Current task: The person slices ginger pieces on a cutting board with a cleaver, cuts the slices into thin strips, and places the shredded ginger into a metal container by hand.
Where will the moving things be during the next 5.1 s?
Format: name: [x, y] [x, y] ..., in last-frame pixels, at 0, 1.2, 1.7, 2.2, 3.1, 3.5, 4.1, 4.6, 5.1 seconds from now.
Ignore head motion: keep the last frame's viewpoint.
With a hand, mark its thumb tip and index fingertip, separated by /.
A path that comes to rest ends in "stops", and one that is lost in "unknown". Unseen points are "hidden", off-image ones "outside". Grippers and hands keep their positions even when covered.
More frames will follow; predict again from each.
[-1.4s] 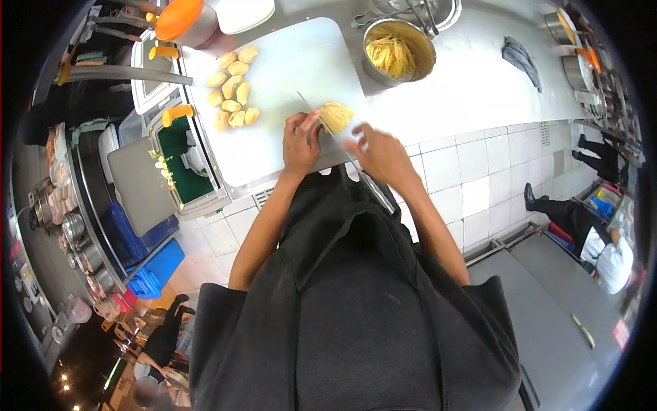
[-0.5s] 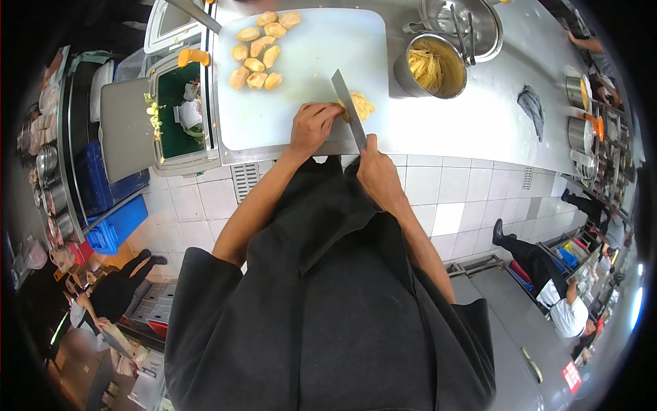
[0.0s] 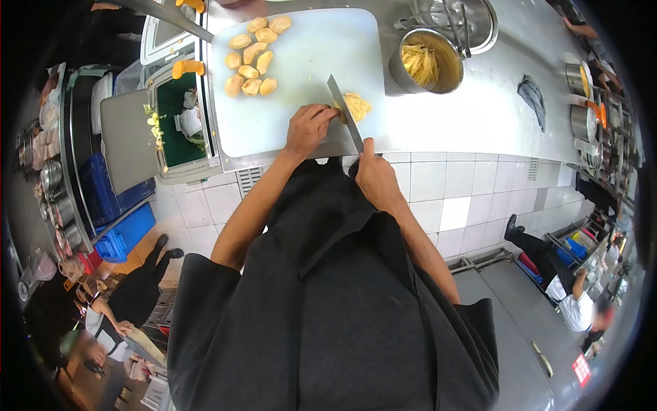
steel cleaver: [352, 128] [362, 140] [361, 139] [357, 133] [353, 129] [360, 133] [359, 136] [358, 135] [351, 129]
right hand: [360, 154]/[367, 150] [377, 173]/[380, 165] [377, 177]/[380, 166] [375, 168]/[375, 157] [362, 153]/[369, 143] [379, 169]/[379, 156] [379, 176]/[379, 161] [378, 172]/[378, 158] [361, 152]/[367, 145]

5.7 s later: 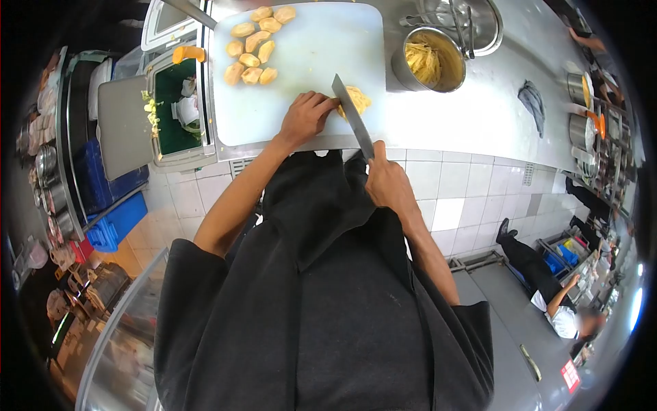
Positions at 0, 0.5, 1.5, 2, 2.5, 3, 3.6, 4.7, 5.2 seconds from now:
right hand: [376, 167]/[377, 154] [373, 163]/[374, 151] [372, 164]/[374, 151] [370, 161]/[374, 150] [369, 166]/[373, 153] [359, 151]/[366, 143] [373, 169]/[376, 155] [362, 149]/[368, 141] [376, 163]/[377, 151]

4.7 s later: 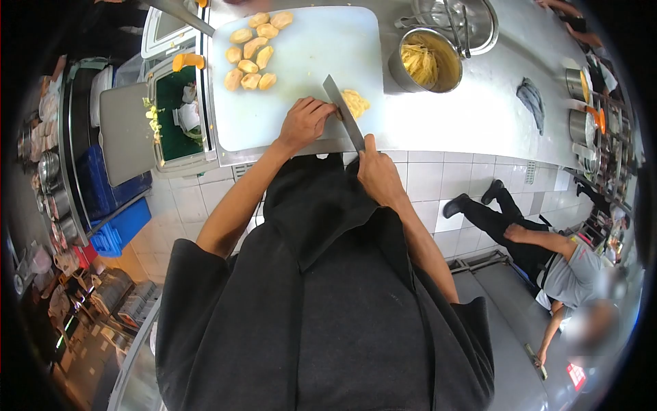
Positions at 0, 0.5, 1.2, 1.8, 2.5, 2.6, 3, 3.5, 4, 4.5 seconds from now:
right hand: [361, 152]/[367, 144] [375, 165]/[376, 153] [373, 164]/[379, 156] [374, 164]/[380, 157] [365, 167]/[367, 153] [363, 167]/[364, 153] [354, 159]/[366, 156] [359, 121]/[362, 122] [349, 112]/[357, 99] [347, 101]/[363, 88]

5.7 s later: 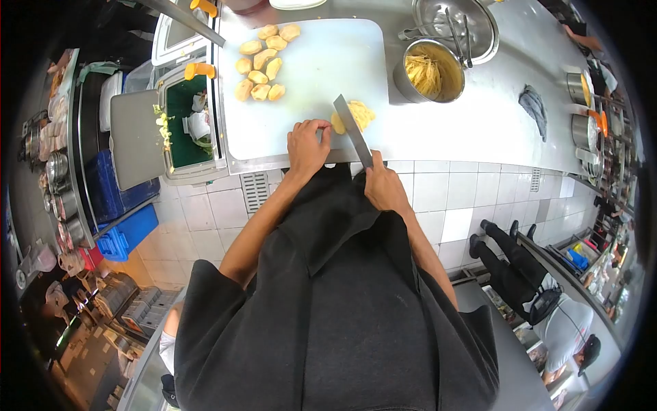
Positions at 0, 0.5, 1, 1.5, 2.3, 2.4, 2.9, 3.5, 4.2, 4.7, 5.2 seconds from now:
left hand: [329, 127]/[327, 124] [335, 129]/[339, 125] [334, 127]/[340, 122] [333, 126]/[341, 118] [332, 125]/[341, 118] [336, 125]/[340, 118] stops

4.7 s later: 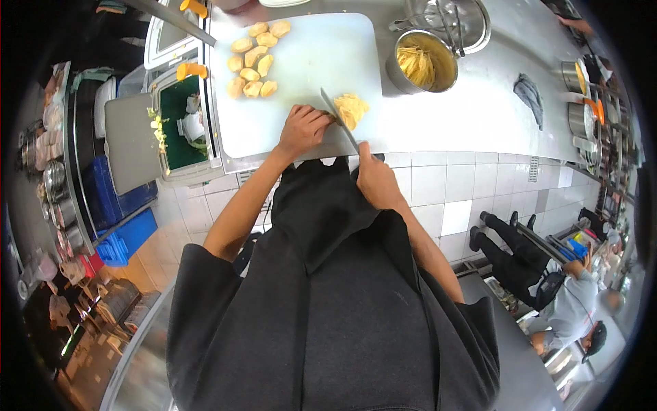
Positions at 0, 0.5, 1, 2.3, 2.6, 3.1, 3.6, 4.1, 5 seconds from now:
right hand: [363, 162]/[363, 151] [360, 157]/[365, 150] [359, 154]/[364, 146] [377, 162]/[377, 153] [375, 158]/[377, 151] [373, 159]/[377, 150] [371, 160]/[375, 154] [370, 159]/[375, 152] [363, 152]/[368, 145]

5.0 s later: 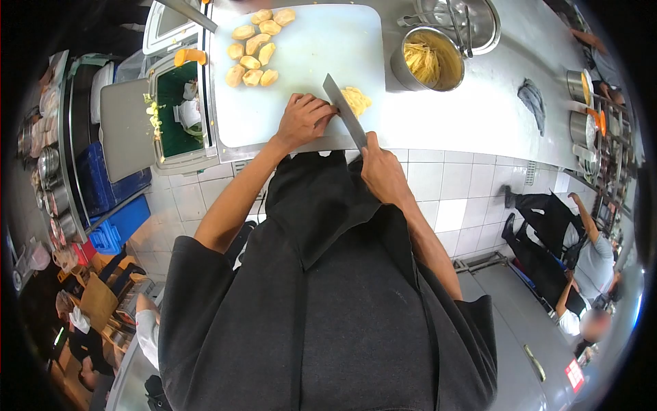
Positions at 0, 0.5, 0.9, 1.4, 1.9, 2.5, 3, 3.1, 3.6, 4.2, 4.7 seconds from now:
steel cleaver: [351, 122] [354, 118] [374, 122] [377, 86] [331, 60] [336, 65] stops
left hand: [328, 112]/[334, 108] [330, 114]/[332, 109] [332, 111]/[335, 108] [334, 110]/[332, 104] [337, 116]/[334, 104] stops
right hand: [364, 148]/[369, 141] [358, 153]/[358, 144] [365, 150]/[368, 140] [377, 103]/[369, 81] [354, 71]/[353, 51] [347, 67]/[346, 61] [349, 65]/[351, 60] [351, 66]/[354, 60] [367, 95]/[370, 89] [371, 102]/[361, 99] [351, 107]/[356, 104]

